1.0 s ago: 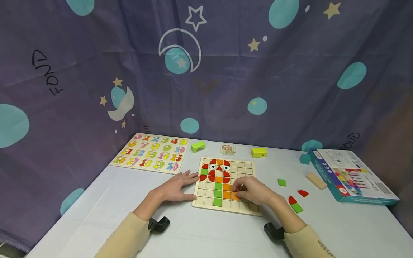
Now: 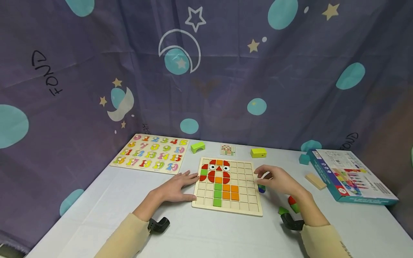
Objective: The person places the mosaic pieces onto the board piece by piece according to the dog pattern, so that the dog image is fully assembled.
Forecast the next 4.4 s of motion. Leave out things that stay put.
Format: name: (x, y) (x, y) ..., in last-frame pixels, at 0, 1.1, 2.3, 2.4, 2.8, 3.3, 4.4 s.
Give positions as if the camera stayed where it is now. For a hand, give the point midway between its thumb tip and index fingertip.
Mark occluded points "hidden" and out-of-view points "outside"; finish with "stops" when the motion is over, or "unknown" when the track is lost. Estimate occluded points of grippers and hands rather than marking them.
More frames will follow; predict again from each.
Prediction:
teal quarter-circle tile: (261, 186) (262, 187) (255, 190) (255, 191) (254, 190) (254, 189) (243, 191)
right hand: (261, 180) (268, 189) (262, 185) (261, 187) (259, 192) (259, 189) (245, 188)

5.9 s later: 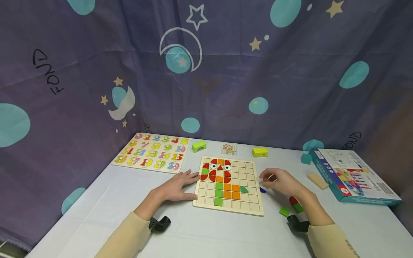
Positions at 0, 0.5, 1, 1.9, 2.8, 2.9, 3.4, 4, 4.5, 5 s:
green square tile: (283, 182) (283, 182) (283, 181) (265, 187) (244, 196) stops
right hand: (266, 183) (286, 181) (286, 183) (271, 186) (250, 195) (250, 195) (256, 194) (273, 200) (284, 207) (289, 210)

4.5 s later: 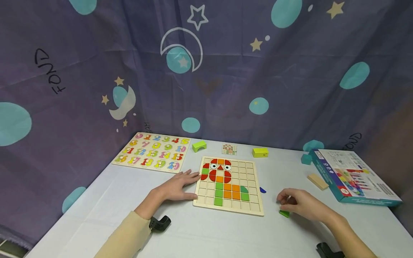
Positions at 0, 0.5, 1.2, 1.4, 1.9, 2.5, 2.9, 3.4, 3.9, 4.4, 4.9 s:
green square tile: (285, 213) (284, 211) (283, 210) (283, 210) (278, 209) (255, 201) (246, 203) stops
right hand: (284, 207) (289, 211) (286, 213) (285, 212) (282, 208) (260, 200) (250, 202) (250, 204) (265, 196) (283, 193) (295, 198)

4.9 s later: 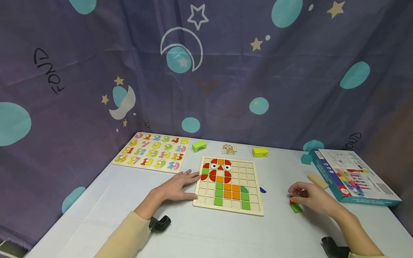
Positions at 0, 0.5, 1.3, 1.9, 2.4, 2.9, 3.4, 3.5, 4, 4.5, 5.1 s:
red quarter-circle tile: (292, 201) (293, 200) (293, 200) (289, 197) (278, 190) (264, 184) (252, 180) (251, 179) (243, 174) (239, 170) (236, 169)
right hand: (295, 198) (298, 201) (300, 203) (292, 198) (280, 190) (266, 185) (257, 179) (255, 178) (249, 173) (244, 168) (240, 166)

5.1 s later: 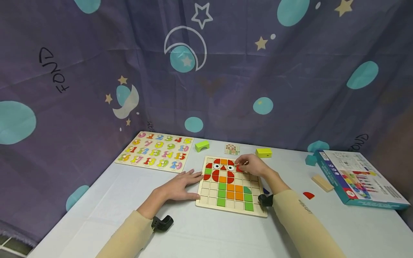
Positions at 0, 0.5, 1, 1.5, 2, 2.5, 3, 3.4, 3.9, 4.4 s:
green square tile: (299, 211) (299, 211) (299, 211) (299, 211) (299, 211) (299, 211) (300, 211) (299, 211) (291, 205) (272, 191)
right hand: (243, 166) (241, 168) (243, 168) (254, 167) (271, 178) (290, 194) (303, 209) (304, 212) (296, 204) (277, 190)

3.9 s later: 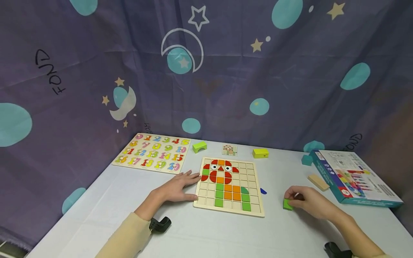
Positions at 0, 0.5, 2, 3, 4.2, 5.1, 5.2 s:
green square tile: (288, 204) (269, 191) (237, 174) stops
right hand: (292, 203) (274, 190) (242, 172) (242, 174) (279, 179) (308, 194) (308, 195)

